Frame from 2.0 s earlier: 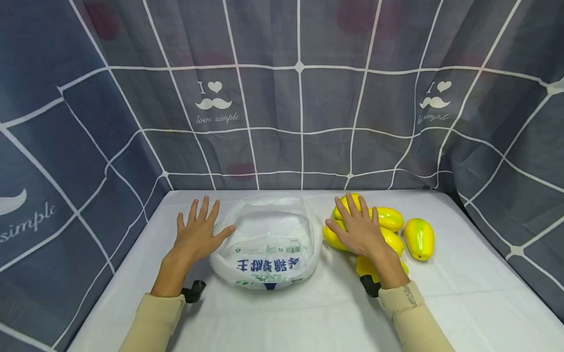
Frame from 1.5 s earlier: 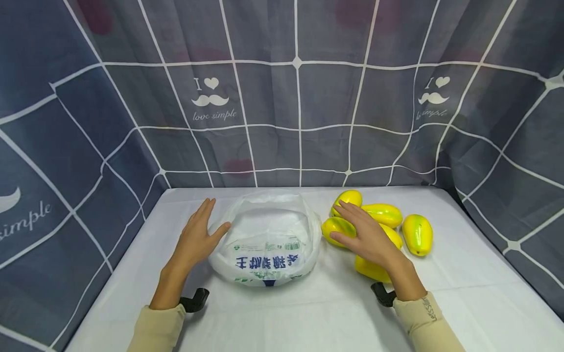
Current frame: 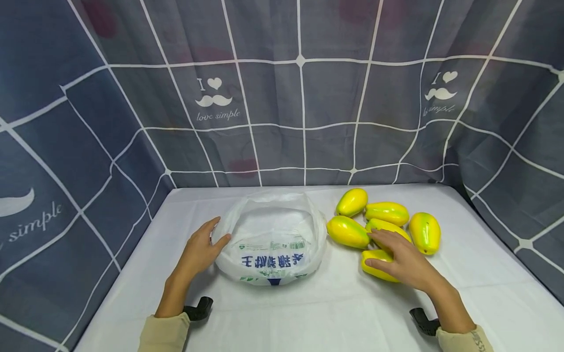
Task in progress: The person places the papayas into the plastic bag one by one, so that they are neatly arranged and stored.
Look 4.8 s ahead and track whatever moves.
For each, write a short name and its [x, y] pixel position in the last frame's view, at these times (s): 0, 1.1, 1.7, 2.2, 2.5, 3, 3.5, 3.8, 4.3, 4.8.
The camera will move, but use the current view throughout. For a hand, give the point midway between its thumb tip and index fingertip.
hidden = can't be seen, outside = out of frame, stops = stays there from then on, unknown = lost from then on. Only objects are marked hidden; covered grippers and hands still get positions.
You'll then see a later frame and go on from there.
right hand: [367, 249] [370, 261] [371, 263] [376, 261] stops

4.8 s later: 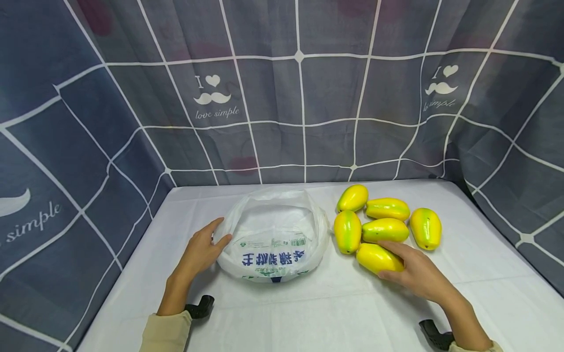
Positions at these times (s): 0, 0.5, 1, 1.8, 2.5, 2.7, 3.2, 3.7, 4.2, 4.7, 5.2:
yellow papaya: [380, 259] [377, 258] [369, 254] [333, 239] [310, 231] [304, 228] [280, 220] [267, 214] [258, 214] stops
right hand: [377, 259] [373, 259] [365, 254] [331, 240] [306, 232] [299, 228] [275, 219] [262, 214] [255, 214] stops

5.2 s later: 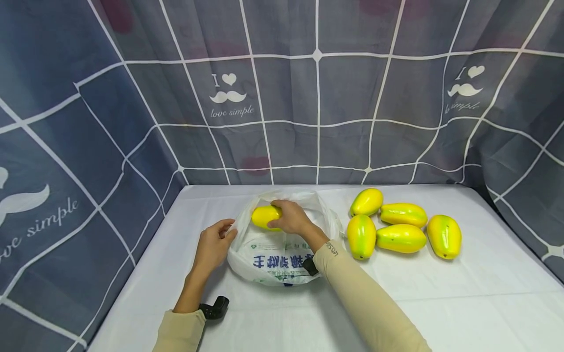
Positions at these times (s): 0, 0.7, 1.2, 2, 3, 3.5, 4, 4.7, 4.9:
right hand: [266, 215] [266, 215] [267, 213] [275, 216] [329, 219] [348, 222] [355, 226] [360, 234] [360, 235]

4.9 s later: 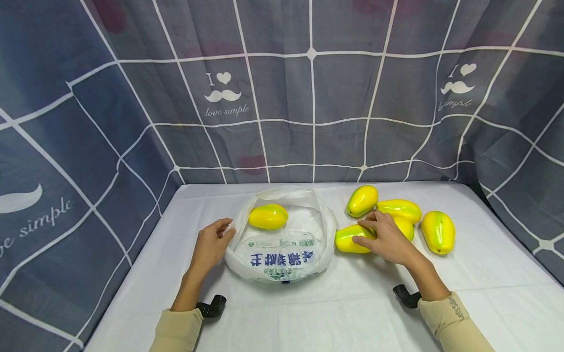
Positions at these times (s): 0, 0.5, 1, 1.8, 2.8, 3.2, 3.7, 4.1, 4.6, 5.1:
yellow papaya with green streak: [356, 239] [357, 239] [357, 240] [358, 241] [363, 239] [356, 236] [335, 231] [312, 231] [282, 228] [268, 230]
right hand: [356, 232] [354, 234] [354, 237] [355, 238] [362, 233] [354, 231] [335, 227] [310, 228] [277, 226] [262, 228]

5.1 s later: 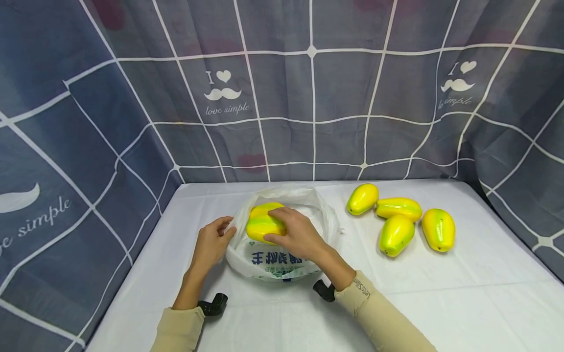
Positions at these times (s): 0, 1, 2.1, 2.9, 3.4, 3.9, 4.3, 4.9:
right hand: [264, 227] [255, 226] [259, 228] [258, 229] [268, 228] [302, 225] [329, 224] [367, 232]

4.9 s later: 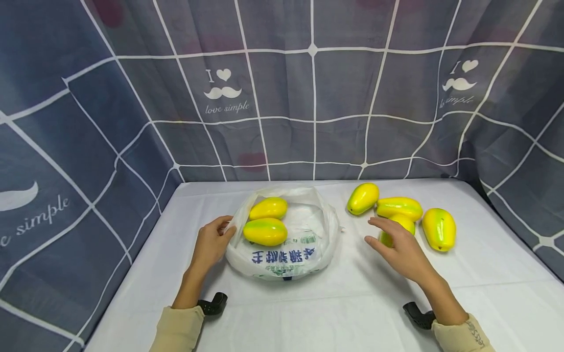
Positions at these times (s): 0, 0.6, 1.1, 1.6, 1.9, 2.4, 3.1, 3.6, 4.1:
yellow papaya with green streak: [398, 231] [394, 236] [394, 236] [393, 239] [394, 239] stops
right hand: [367, 232] [389, 233] [394, 236] [393, 237] [393, 237] [395, 237] stops

